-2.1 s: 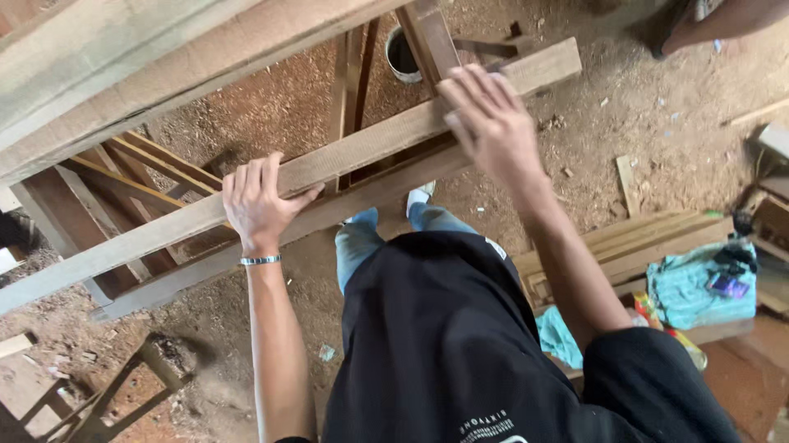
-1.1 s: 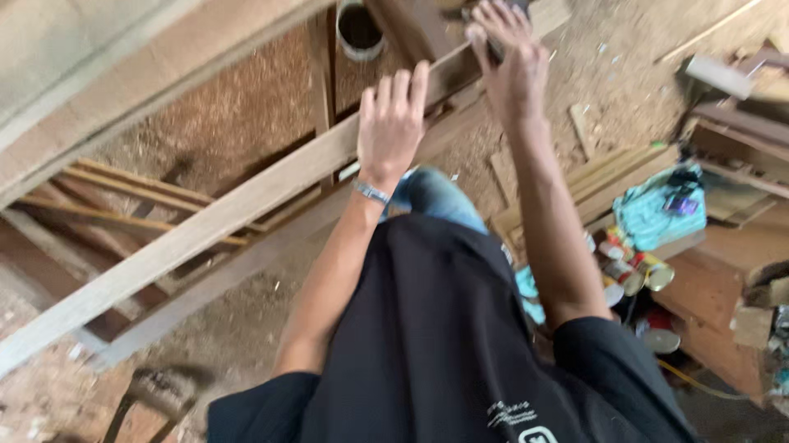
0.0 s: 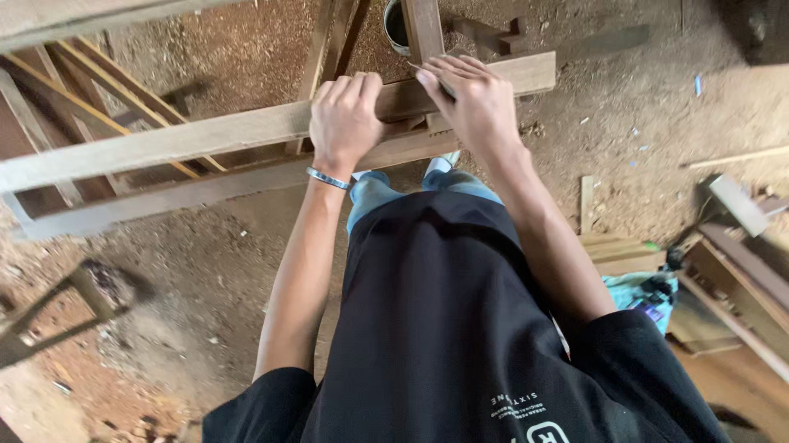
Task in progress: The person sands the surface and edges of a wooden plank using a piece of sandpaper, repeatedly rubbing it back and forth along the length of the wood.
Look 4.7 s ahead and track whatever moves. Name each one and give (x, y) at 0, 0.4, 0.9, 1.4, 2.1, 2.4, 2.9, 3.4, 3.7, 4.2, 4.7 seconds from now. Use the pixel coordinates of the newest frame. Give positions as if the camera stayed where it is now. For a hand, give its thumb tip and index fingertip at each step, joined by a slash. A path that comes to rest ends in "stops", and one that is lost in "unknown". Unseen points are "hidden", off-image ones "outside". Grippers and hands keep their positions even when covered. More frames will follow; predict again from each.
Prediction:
long pale wooden plank: (228, 133) (223, 140) (239, 137) (245, 141) (265, 149) (254, 143) (260, 142) (263, 145) (267, 147) (258, 149) (251, 154)
dark folded sandpaper: (454, 81) (482, 69) (553, 72) (536, 86) (524, 40) (533, 49) (522, 51) (523, 75) (521, 54) (520, 79) (535, 107)
left hand: (378, 102)/(372, 83) (416, 123)/(360, 94) (410, 127)/(351, 106) (409, 132)/(352, 105) (404, 131)/(350, 112) (402, 130)/(350, 108) (399, 131)/(343, 111) (398, 133)/(346, 113) stops
right hand: (430, 72)/(436, 69) (459, 68)/(463, 67) (567, 56)/(544, 81) (536, 86)/(542, 55) (517, 47)/(522, 8) (517, 72)/(531, 28) (514, 79)/(521, 38) (507, 101)/(517, 60) (505, 82)/(514, 40) (514, 97)/(525, 57) (547, 85)/(521, 102)

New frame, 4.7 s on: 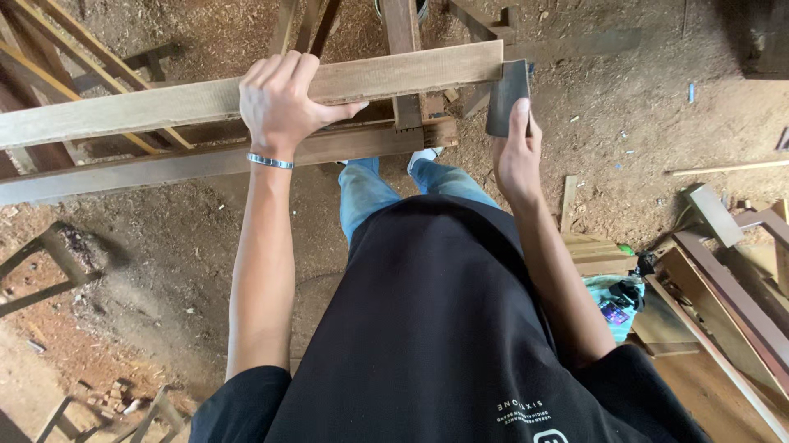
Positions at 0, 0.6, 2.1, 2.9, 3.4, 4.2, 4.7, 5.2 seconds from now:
long pale wooden plank: (203, 102) (209, 90) (177, 108) (138, 106) (147, 115) (176, 99) (191, 99) (164, 116)
dark folded sandpaper: (509, 96) (499, 52) (256, 149) (234, 186) (266, 145) (300, 142) (293, 139) (145, 183)
left hand: (364, 107)/(311, 72) (364, 99)/(311, 66) (268, 160)/(260, 136) (249, 189)/(243, 173) (293, 165)/(290, 140) (314, 148)/(318, 122) (311, 141)/(313, 118) (180, 150)/(174, 158)
right hand: (524, 75)/(497, 90) (512, 68)/(483, 84) (394, 73)/(383, 69) (386, 20)/(381, 10) (362, 33)/(366, 32) (323, 46)/(345, 59) (330, 48)/(352, 60) (331, 50)/(354, 63)

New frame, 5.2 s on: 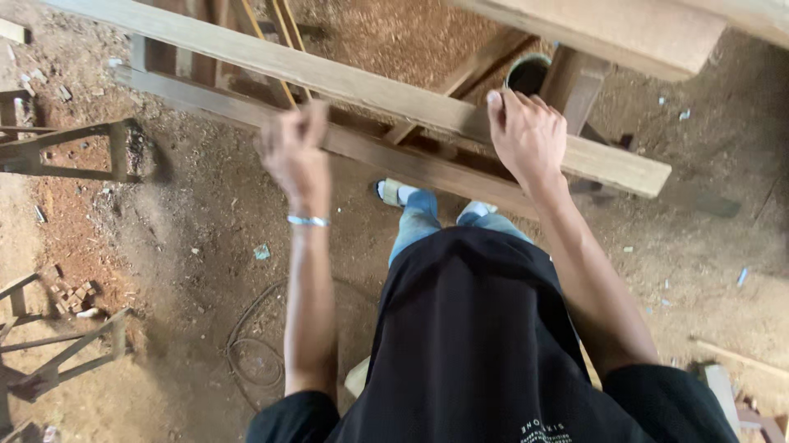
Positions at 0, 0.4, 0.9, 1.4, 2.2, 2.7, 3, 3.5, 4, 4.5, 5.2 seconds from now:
long pale wooden plank: (339, 81) (337, 71) (342, 69) (359, 74) (367, 56) (346, 53) (343, 51) (371, 53) (360, 53) (358, 73) (405, 72)
dark folded sandpaper: (296, 123) (403, 129) (426, 146) (354, 117) (358, 58) (356, 45) (256, 16) (365, 39) (333, 21) (369, 59) (254, 29)
left hand: (336, 111)/(324, 115) (410, 135)/(426, 119) (426, 134)/(426, 118) (348, 104)/(340, 109) (367, 74)/(374, 48) (370, 76)/(374, 42) (286, 43)/(285, 11) (390, 79)/(390, 34) (349, 49)/(344, 13) (383, 77)/(379, 40) (256, 48)/(252, 9)
right hand: (495, 92)/(504, 109) (503, 88)/(511, 107) (507, 90)/(516, 108) (507, 93)/(515, 107) (541, 81)/(542, 102) (439, 16)/(442, 29) (430, 23)/(433, 42) (429, 28)/(447, 56) (414, 38)/(435, 69) (419, 48)/(434, 57) (484, 32)/(494, 60)

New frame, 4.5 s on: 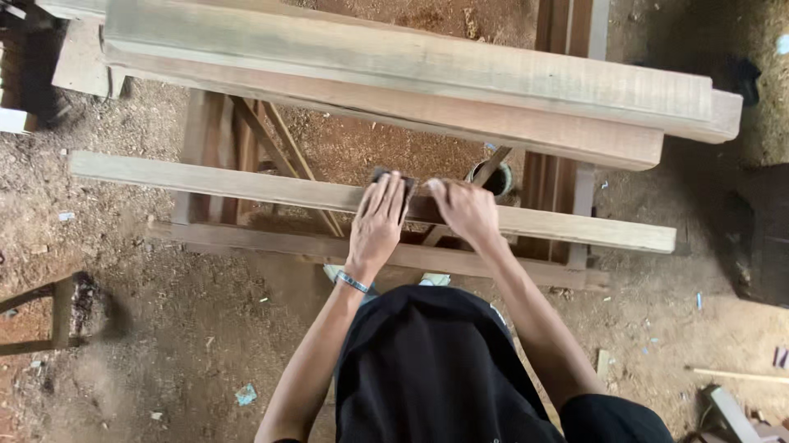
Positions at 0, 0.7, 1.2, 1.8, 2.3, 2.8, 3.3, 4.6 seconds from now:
long pale wooden plank: (376, 202) (384, 188) (349, 179) (352, 185) (356, 186) (363, 187) (394, 203) (370, 184)
dark folded sandpaper: (391, 192) (287, 179) (194, 146) (218, 167) (241, 173) (115, 147) (145, 167) (117, 141)
left hand: (404, 205)/(399, 178) (287, 193)/(286, 163) (202, 163)/(200, 140) (226, 183)/(215, 157) (249, 194)/(239, 165) (137, 160)/(123, 137) (159, 177)/(151, 152) (131, 155)/(123, 134)
right hand: (432, 181)/(437, 184) (468, 162)/(472, 178) (457, 155)/(449, 178) (456, 163)/(451, 183) (459, 168)/(455, 184) (474, 177)/(467, 188) (460, 170)/(470, 191) (464, 169)/(461, 177)

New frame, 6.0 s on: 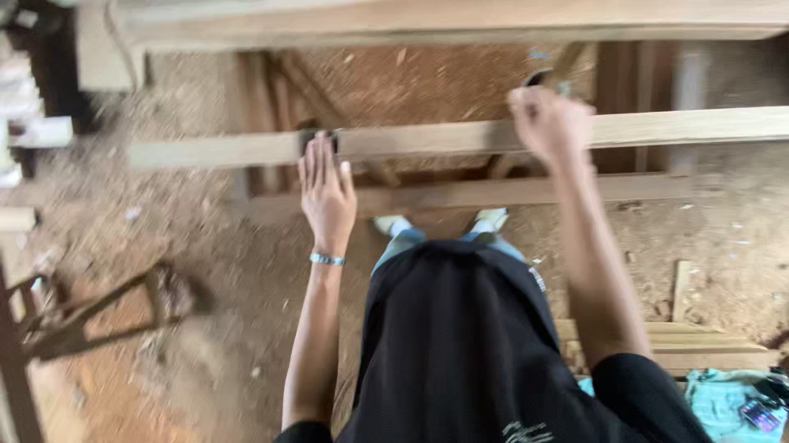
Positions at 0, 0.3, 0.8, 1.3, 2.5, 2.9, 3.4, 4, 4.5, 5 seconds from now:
long pale wooden plank: (469, 137) (454, 151) (454, 151) (454, 151) (454, 151) (425, 141) (428, 133) (436, 136) (461, 129) (483, 128)
dark folded sandpaper: (318, 145) (505, 147) (503, 163) (497, 155) (480, 131) (446, 117) (573, 111) (530, 124) (568, 112) (736, 152)
left hand: (350, 164)/(332, 135) (515, 170)/(508, 135) (521, 190)/(517, 150) (501, 190)/(508, 152) (409, 174)/(415, 131) (378, 159)/(376, 116) (391, 153)/(371, 111) (396, 157)/(376, 113) (396, 128)/(367, 114) (403, 142)/(367, 111)
right hand: (516, 99)/(528, 108) (561, 95)/(556, 80) (572, 199)/(563, 185) (524, 182)/(504, 196) (451, 139)/(477, 104) (416, 131)/(437, 91) (547, 134)/(563, 93) (520, 148)/(523, 116) (560, 143)/(558, 117) (706, 151)/(741, 129)

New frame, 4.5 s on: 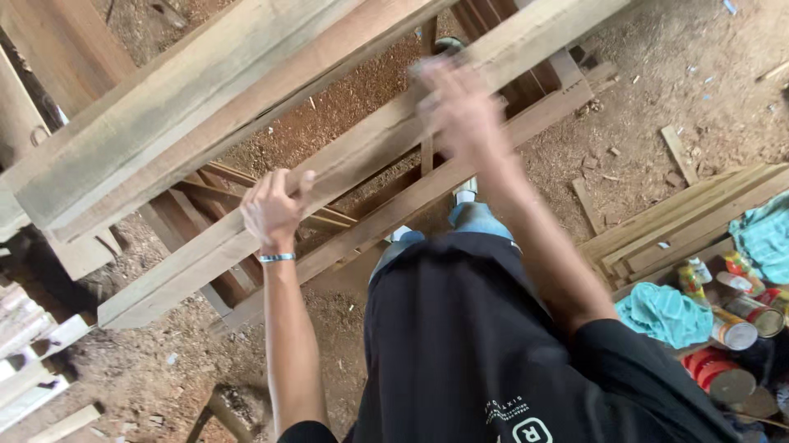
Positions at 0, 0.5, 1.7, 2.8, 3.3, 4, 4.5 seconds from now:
long pale wooden plank: (376, 141) (392, 130) (375, 141) (365, 143) (390, 141) (378, 133) (356, 125)
dark folded sandpaper: (441, 76) (605, 16) (527, 54) (512, 69) (529, 58) (529, 51) (517, 31)
left hand: (311, 177)/(287, 179) (326, 184)/(286, 177) (333, 168)/(306, 166) (350, 208)/(313, 184) (335, 209)/(330, 189) (328, 199)/(315, 179) (319, 181)/(304, 165)
right hand: (454, 104)/(437, 85) (581, 32)/outside (510, 79)/(519, 46) (510, 98)/(511, 64) (502, 101)/(521, 46) (493, 92)/(511, 49) (522, 68)/(508, 32)

